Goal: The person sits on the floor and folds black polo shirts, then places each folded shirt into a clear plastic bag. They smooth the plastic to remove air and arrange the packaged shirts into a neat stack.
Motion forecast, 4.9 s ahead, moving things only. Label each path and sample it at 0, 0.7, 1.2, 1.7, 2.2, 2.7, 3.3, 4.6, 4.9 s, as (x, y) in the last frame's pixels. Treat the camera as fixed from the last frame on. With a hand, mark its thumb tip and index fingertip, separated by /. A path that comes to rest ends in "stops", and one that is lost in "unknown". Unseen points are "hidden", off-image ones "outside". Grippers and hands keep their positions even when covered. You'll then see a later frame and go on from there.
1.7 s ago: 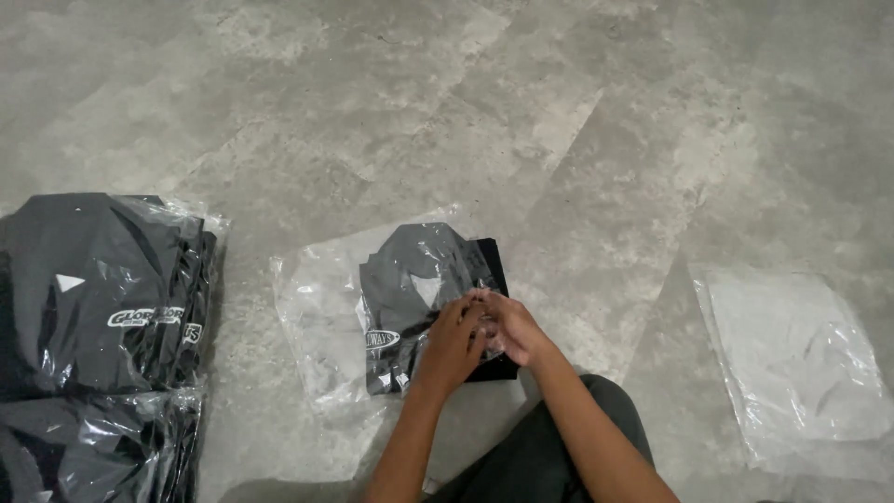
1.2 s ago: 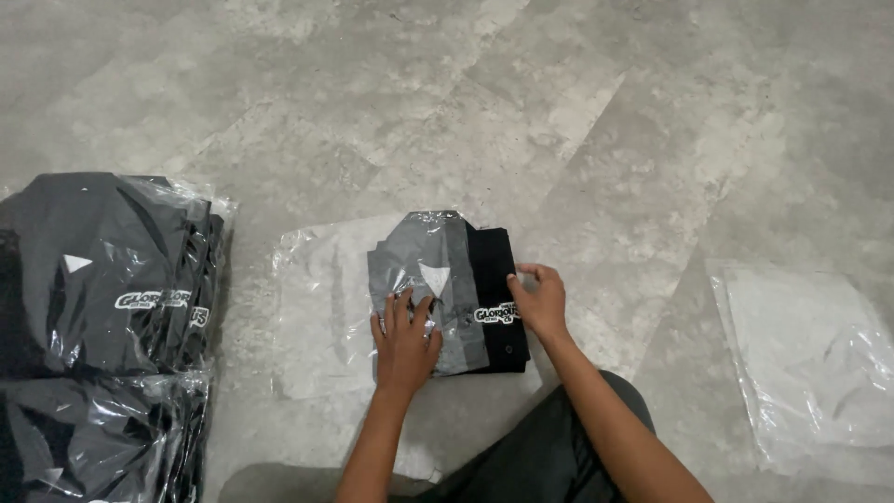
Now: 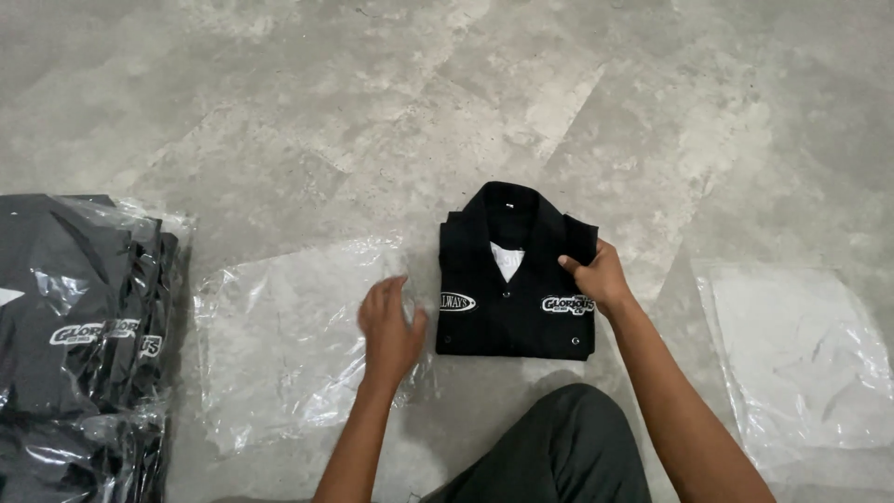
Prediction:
folded black polo shirt: (515, 277) (561, 208) (518, 285) (515, 294) (515, 303) (525, 303) (523, 301) (432, 344) (412, 366)
clear plastic bag: (310, 340) (299, 355) (299, 355) (299, 355) (299, 355) (299, 355) (299, 355) (323, 253) (319, 253)
left hand: (418, 309)/(407, 279) (485, 204)/(483, 185) (458, 346)/(469, 328) (493, 294)/(449, 269) (480, 308)/(446, 281) (515, 315)/(482, 278) (495, 330)/(468, 312) (363, 296)/(363, 297) (342, 267)/(346, 267)
right hand: (553, 257)/(559, 250) (606, 225)/(612, 214) (600, 310)/(597, 273) (545, 288)/(554, 278) (546, 297)/(560, 289) (526, 294)/(544, 284) (501, 315)/(544, 276) (439, 360)/(459, 297) (430, 383)/(434, 318)

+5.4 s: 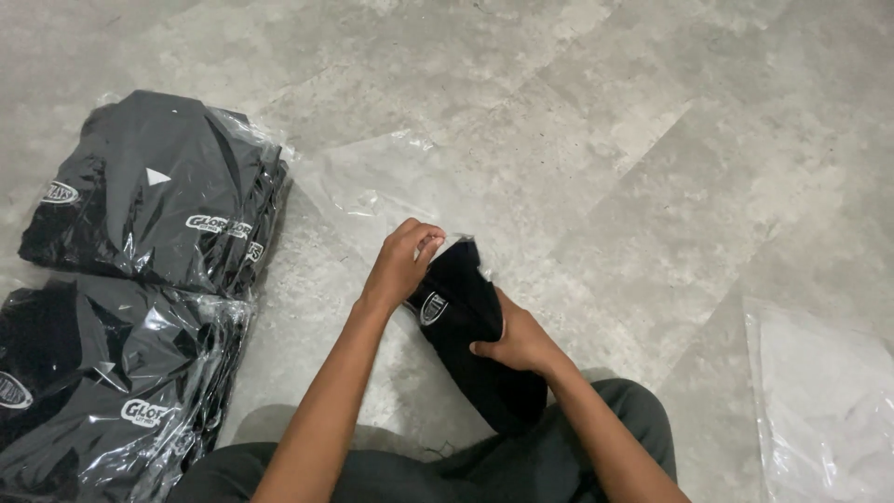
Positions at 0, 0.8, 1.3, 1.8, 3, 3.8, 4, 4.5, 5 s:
folded black polo shirt: (478, 328) (448, 276) (451, 279) (424, 242) (413, 214) (419, 216) (414, 209) (415, 225) (417, 236)
clear plastic bag: (391, 217) (420, 220) (425, 228) (412, 227) (418, 219) (421, 223) (416, 218) (416, 232) (417, 244)
left hand: (441, 241)/(444, 237) (444, 273)/(449, 268) (429, 324)/(385, 313) (426, 324)/(395, 303) (434, 318)/(396, 287) (410, 319)/(393, 312) (408, 317)/(392, 308) (511, 287)/(502, 250) (491, 305)/(490, 310)
right hand: (465, 345)/(479, 282) (445, 293)/(468, 260) (453, 296)/(483, 256) (427, 258)/(452, 204) (427, 210)/(465, 166) (383, 253)/(404, 199) (382, 235)/(399, 186) (388, 265)/(415, 206) (389, 279)/(406, 220)

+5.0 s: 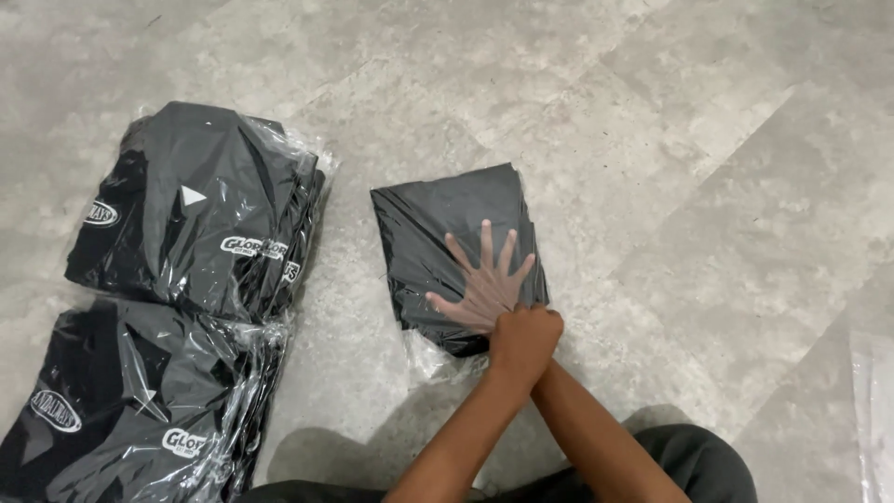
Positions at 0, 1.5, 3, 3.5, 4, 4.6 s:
left hand: (540, 328)/(538, 335) (396, 380)/(402, 373) (408, 356)/(403, 359) (404, 353)/(364, 344) (402, 353)/(344, 334) (493, 341)/(489, 293)
right hand: (429, 298)/(448, 234) (571, 351)/(571, 351) (563, 317)/(569, 324) (564, 316)/(574, 315) (570, 315)/(576, 316) (492, 350)/(489, 293)

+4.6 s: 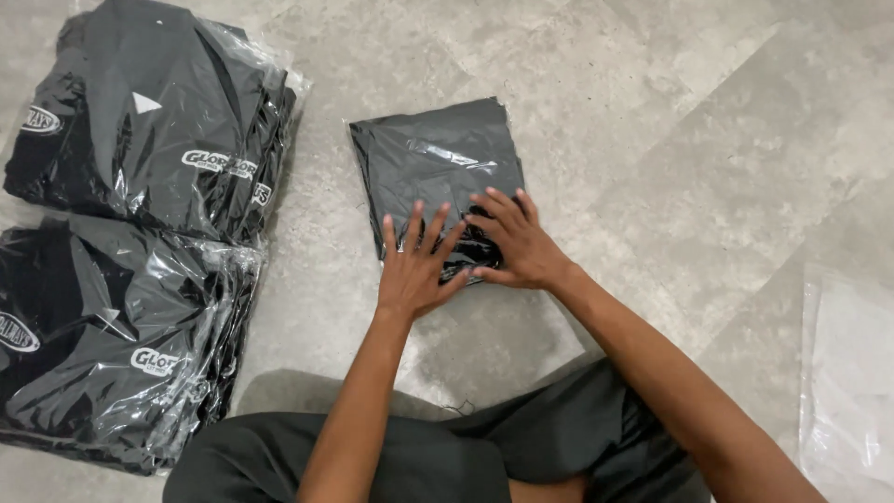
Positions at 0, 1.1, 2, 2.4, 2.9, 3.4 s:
folded black polo shirt: (440, 189) (440, 189) (440, 189) (438, 188) (456, 212) (463, 273)
clear plastic bag: (440, 191) (439, 187) (440, 190) (436, 189) (452, 214) (460, 271)
left hand: (469, 269)/(466, 220) (461, 255)/(461, 210) (460, 255)/(461, 210) (464, 255)/(462, 203) (417, 212)/(403, 207) (469, 254)/(479, 226)
right hand: (468, 274)/(465, 218) (458, 253)/(453, 197) (457, 250)/(451, 198) (477, 219)/(461, 183) (526, 252)/(521, 271) (447, 351)/(435, 343)

